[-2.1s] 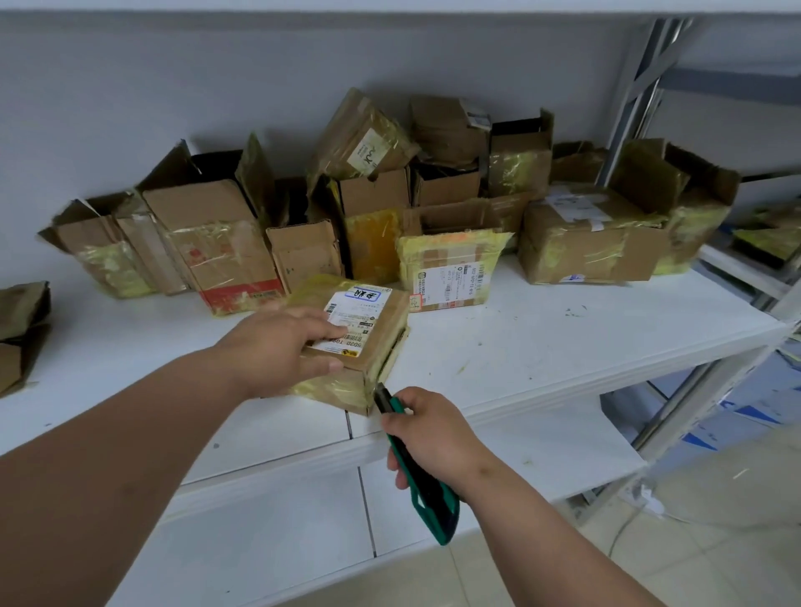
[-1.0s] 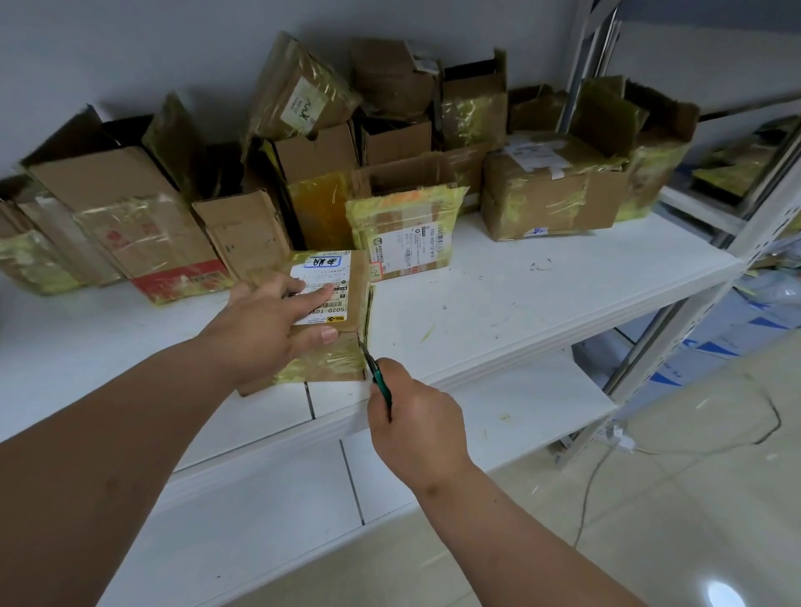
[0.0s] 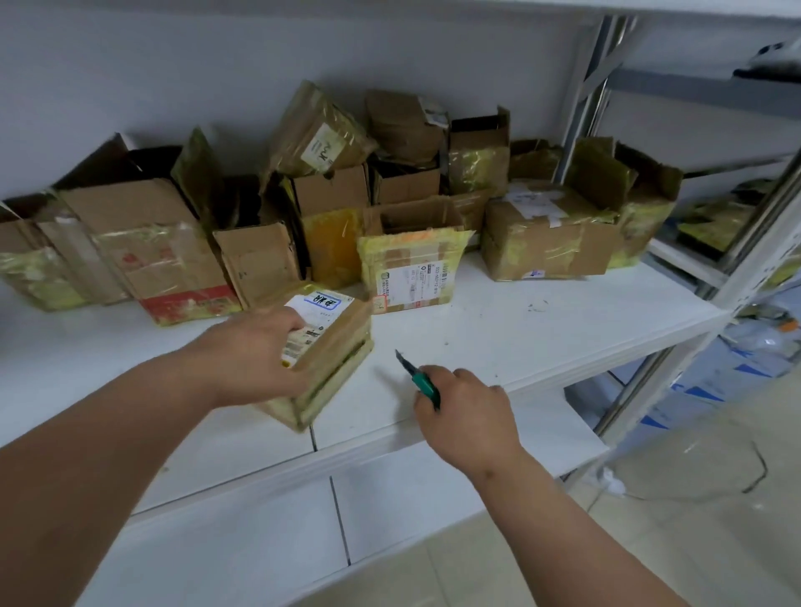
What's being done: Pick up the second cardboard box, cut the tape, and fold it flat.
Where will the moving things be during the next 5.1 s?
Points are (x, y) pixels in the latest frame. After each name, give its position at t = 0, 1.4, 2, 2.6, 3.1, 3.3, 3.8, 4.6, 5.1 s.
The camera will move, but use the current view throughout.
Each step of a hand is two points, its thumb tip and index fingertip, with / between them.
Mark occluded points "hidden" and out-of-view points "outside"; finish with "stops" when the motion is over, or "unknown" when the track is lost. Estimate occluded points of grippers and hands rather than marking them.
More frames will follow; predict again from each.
small cardboard box with white shipping label: (313, 350) (232, 353) (230, 350) (253, 336) (237, 367) (239, 374) (236, 369) (230, 371) (133, 411)
left hand: (315, 380)/(312, 326) (222, 404)/(224, 352) (229, 363)/(203, 340) (188, 387)/(224, 341) (204, 379)/(223, 366) (232, 409)/(221, 380) (243, 377)/(216, 348) (207, 391)/(221, 348) (96, 422)/(81, 376)
right hand: (422, 384)/(415, 362) (301, 399)/(296, 390) (312, 357)/(308, 320) (319, 358)/(312, 316) (287, 371)/(298, 354) (298, 388)/(305, 373) (237, 387)/(265, 347) (292, 342)/(299, 314) (224, 382)/(224, 359)

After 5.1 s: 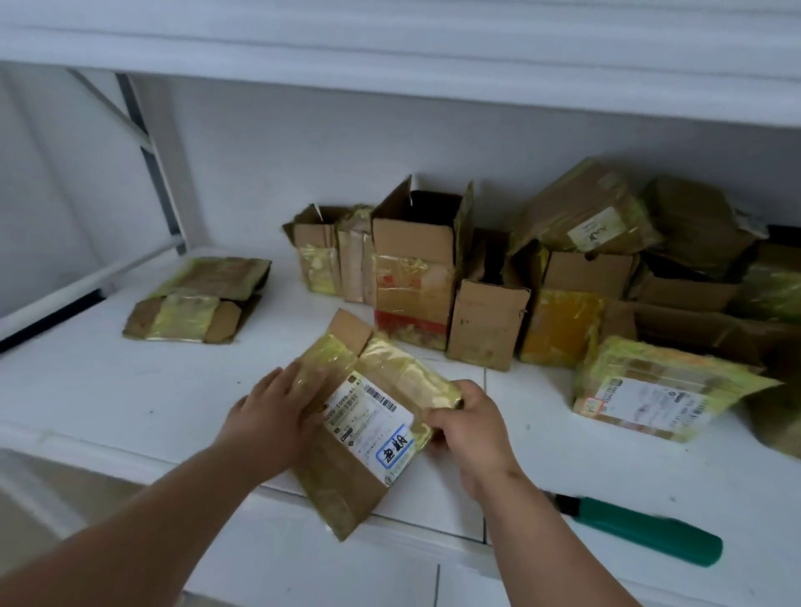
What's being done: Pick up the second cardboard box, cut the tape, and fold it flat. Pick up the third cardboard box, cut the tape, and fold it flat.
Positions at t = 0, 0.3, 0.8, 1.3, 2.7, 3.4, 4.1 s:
small cardboard box with white shipping label: (363, 419) (302, 349) (212, 296) (222, 307) (194, 276) (199, 269) (199, 269)
small cardboard box with yellow tape: (318, 252) (318, 252) (318, 252) (318, 252) (303, 245) (325, 335) (401, 386)
left hand: (324, 404)/(327, 361) (239, 367)/(193, 320) (110, 299)/(122, 288) (161, 337)/(167, 281) (210, 286)/(225, 258) (289, 323)/(283, 288) (419, 406)/(447, 370)
right hand: (425, 422)/(432, 399) (352, 380)/(361, 369) (219, 325)/(223, 283) (198, 327)/(219, 315) (309, 264)/(310, 256) (371, 313)/(383, 304) (495, 425)/(479, 393)

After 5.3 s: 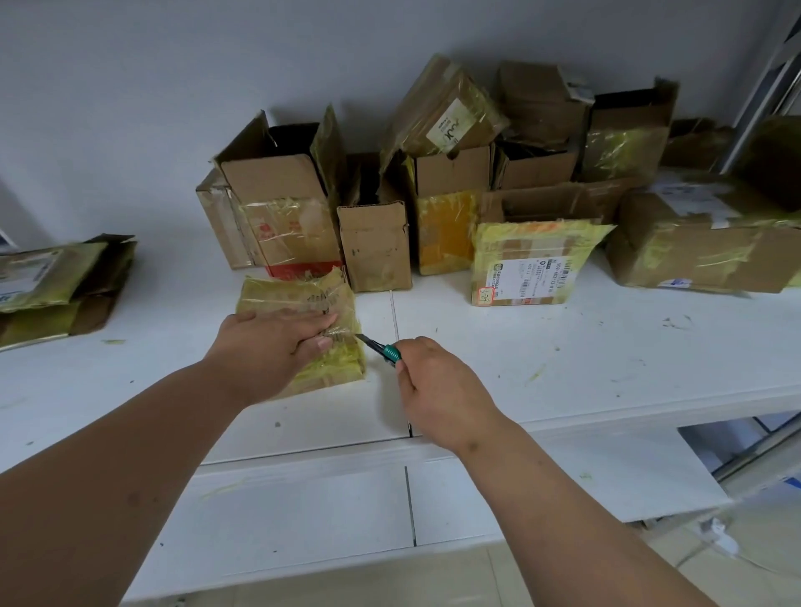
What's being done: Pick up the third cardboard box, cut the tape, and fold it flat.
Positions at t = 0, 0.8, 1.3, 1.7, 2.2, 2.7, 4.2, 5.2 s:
green utility knife: (388, 353) (383, 367) (386, 383) (372, 357) (382, 376) (399, 417) (321, 440) (351, 468)
small cardboard box with yellow tape: (304, 332) (305, 333) (292, 335) (294, 334) (289, 330) (325, 326) stops
left hand: (325, 330)/(336, 307) (328, 331)/(341, 312) (311, 314)/(323, 297) (314, 317)/(328, 302) (324, 323)/(324, 295) (360, 312)/(350, 296) (348, 317)/(358, 297) (320, 339)/(342, 311)
right hand: (400, 358)/(394, 359) (403, 386)/(398, 387) (416, 402)/(403, 394) (391, 374)/(386, 372) (406, 395)/(400, 395) (402, 369)/(391, 369) (335, 390)/(315, 389) (348, 413)/(323, 408)

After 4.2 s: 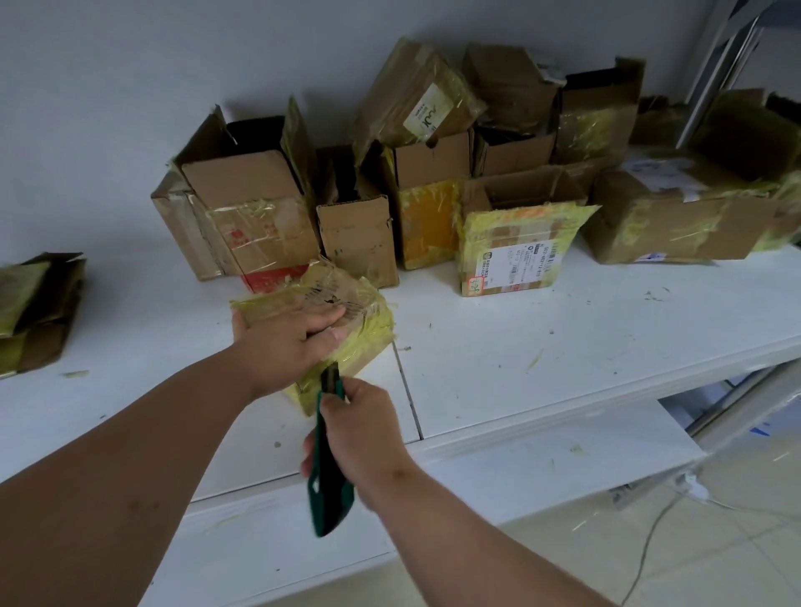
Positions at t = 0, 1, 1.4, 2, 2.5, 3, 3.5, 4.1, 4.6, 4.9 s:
green utility knife: (329, 457) (367, 482) (401, 407) (394, 397) (392, 385) (399, 399) (410, 400) (397, 418) (472, 414) (481, 374)
small cardboard box with yellow tape: (319, 328) (323, 327) (339, 324) (338, 322) (341, 321) (339, 322) (337, 320) (339, 320) (335, 319) (342, 326)
left hand: (341, 322)/(348, 300) (316, 349)/(334, 316) (346, 342)/(355, 306) (353, 333)/(358, 305) (357, 329)/(362, 307) (359, 330)/(364, 307) (359, 331)/(361, 309) (360, 330)/(362, 309) (385, 321)/(357, 304) (367, 346)/(363, 308)
right hand: (337, 401)/(316, 402) (355, 424)/(328, 422) (395, 407)/(384, 372) (394, 406)/(383, 364) (407, 393)/(399, 390) (407, 401)/(408, 408) (408, 407)/(408, 415) (407, 424)/(408, 436) (453, 359)/(438, 347) (483, 345)/(480, 310)

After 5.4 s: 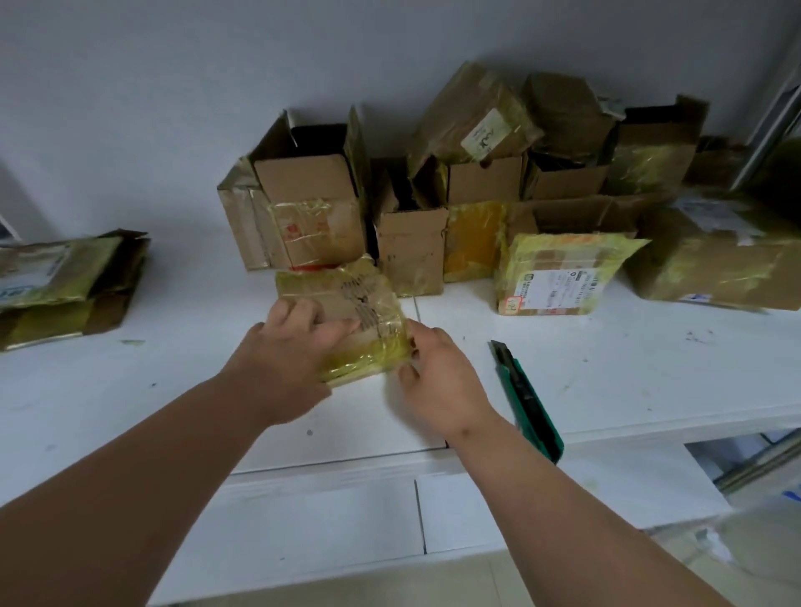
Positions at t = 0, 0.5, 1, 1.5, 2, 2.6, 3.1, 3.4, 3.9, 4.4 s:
small cardboard box with yellow tape: (344, 320) (342, 324) (327, 323) (329, 325) (325, 330) (294, 355) (298, 355) (291, 350) (292, 353) (298, 362)
left hand: (334, 386)/(354, 315) (327, 330)/(319, 340) (305, 316)/(301, 306) (327, 362)/(289, 316) (267, 373)/(285, 270) (279, 374)/(259, 374) (313, 393)/(293, 343) (304, 369)/(294, 333) (314, 379)/(291, 326) (281, 383)/(246, 335)
right hand: (406, 362)/(393, 325) (423, 368)/(409, 341) (356, 341)/(396, 304) (389, 347)/(395, 317) (389, 344)/(390, 308) (332, 371)/(336, 371) (335, 379)/(319, 342) (307, 357)/(313, 326) (314, 357)/(315, 325) (334, 361)/(323, 349)

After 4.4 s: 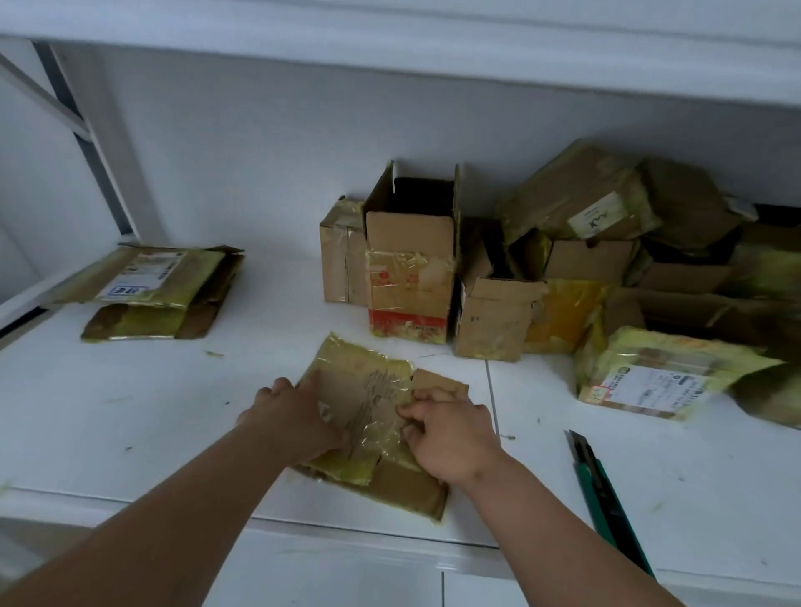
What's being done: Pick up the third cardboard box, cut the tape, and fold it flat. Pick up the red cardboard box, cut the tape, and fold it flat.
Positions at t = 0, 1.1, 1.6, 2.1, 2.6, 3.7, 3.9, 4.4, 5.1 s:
small cardboard box with yellow tape: (376, 419) (232, 356) (125, 244) (157, 284) (144, 275) (138, 278) stops
cardboard box with red band: (412, 259) (412, 259) (412, 259) (412, 259) (412, 259) (418, 302) (426, 319) (379, 390) (409, 434)
left hand: (347, 431)/(320, 371) (182, 363)/(109, 310) (47, 246)/(60, 245) (108, 324)/(125, 302) (116, 285)/(137, 270) (351, 333)/(341, 284) (360, 336)/(330, 291) (300, 343)/(267, 308) (452, 481)/(377, 356)
right hand: (403, 420)/(392, 402) (282, 359)/(279, 354) (133, 279)/(197, 232) (164, 319)/(189, 302) (230, 297)/(231, 279) (477, 291)/(470, 279) (527, 304)/(522, 289) (544, 379)/(621, 325) (510, 395)/(506, 359)

